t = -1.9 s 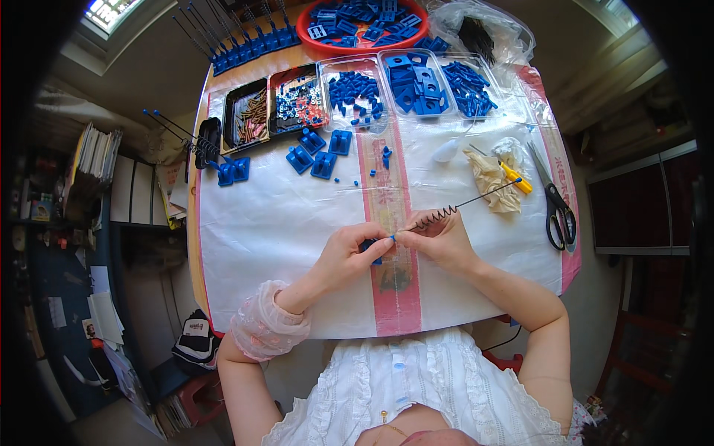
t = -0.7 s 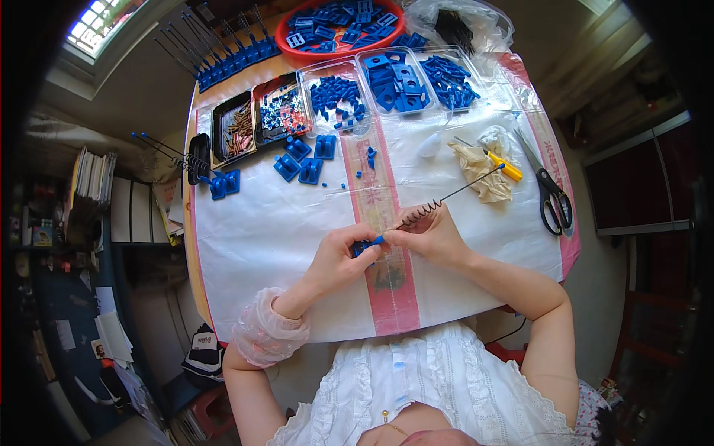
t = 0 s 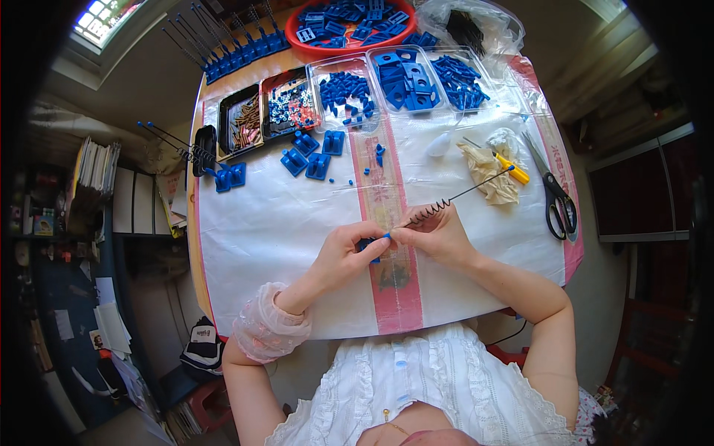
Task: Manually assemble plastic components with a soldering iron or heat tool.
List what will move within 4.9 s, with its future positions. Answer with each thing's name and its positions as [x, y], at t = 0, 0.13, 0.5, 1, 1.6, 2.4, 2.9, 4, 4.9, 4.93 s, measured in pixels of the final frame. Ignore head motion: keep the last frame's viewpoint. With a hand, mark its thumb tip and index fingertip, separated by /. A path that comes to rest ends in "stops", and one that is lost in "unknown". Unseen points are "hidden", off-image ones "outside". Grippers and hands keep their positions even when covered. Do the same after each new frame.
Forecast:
blue plastic antenna base: [365, 243] [365, 243] [365, 243] [365, 244] [367, 245] [367, 245] [365, 245] [369, 247] [375, 230] [375, 230]
black coiled wire antenna with blue tip: [446, 202] [446, 202] [446, 202] [446, 201] [445, 202] [445, 202] [446, 204] [452, 217] [457, 194] [457, 193]
left hand: [386, 242]/[392, 243] [387, 241]/[392, 243] [386, 242]/[391, 241] [387, 242]/[391, 242] [387, 243]/[389, 243] [388, 244]/[390, 243] [387, 241]/[388, 245] [382, 246]/[383, 236] [389, 243]/[388, 216] [388, 242]/[389, 218]
right hand: [397, 233]/[394, 230] [397, 233]/[394, 229] [397, 234]/[393, 229] [397, 233]/[394, 229] [398, 234]/[394, 229] [397, 234]/[396, 232] [398, 235]/[398, 233] [397, 239]/[400, 236] [409, 217]/[410, 222] [409, 217]/[410, 222]

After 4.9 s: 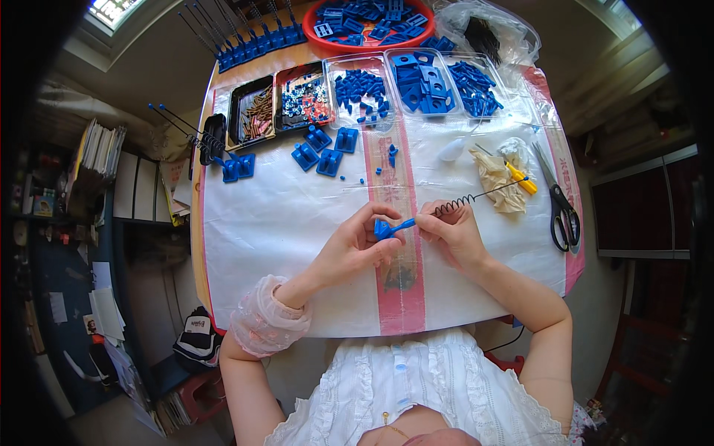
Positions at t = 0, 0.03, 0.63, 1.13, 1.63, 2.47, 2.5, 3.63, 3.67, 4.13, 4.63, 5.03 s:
blue plastic antenna base: [384, 230] [384, 230] [383, 234] [374, 240] stops
black coiled wire antenna with blue tip: [467, 200] [467, 199] [468, 203] [466, 220] [466, 224] stops
left hand: [398, 244]/[398, 217] [397, 243]/[398, 219] [388, 229]/[400, 236] [397, 246]/[398, 236] [397, 246]/[397, 237] stops
right hand: [419, 219]/[419, 224] [419, 219]/[420, 224] [418, 222]/[418, 225] [409, 238]/[410, 237] stops

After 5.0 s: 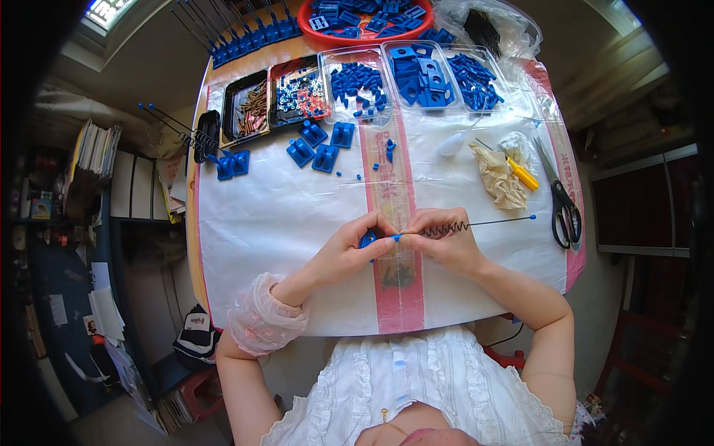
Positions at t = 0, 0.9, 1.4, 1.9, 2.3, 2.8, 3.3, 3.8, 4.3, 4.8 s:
blue plastic antenna base: [368, 239] [368, 241] [370, 240] [372, 238] [374, 225] [373, 228] [374, 241] stops
left hand: [393, 244]/[392, 239] [395, 246]/[393, 238] [395, 245]/[392, 238] [390, 242]/[390, 232] [389, 235]/[394, 221] [387, 237]/[393, 224] [390, 240]/[393, 230] [392, 239]/[394, 227] [397, 244]/[398, 234] [399, 244]/[398, 234]

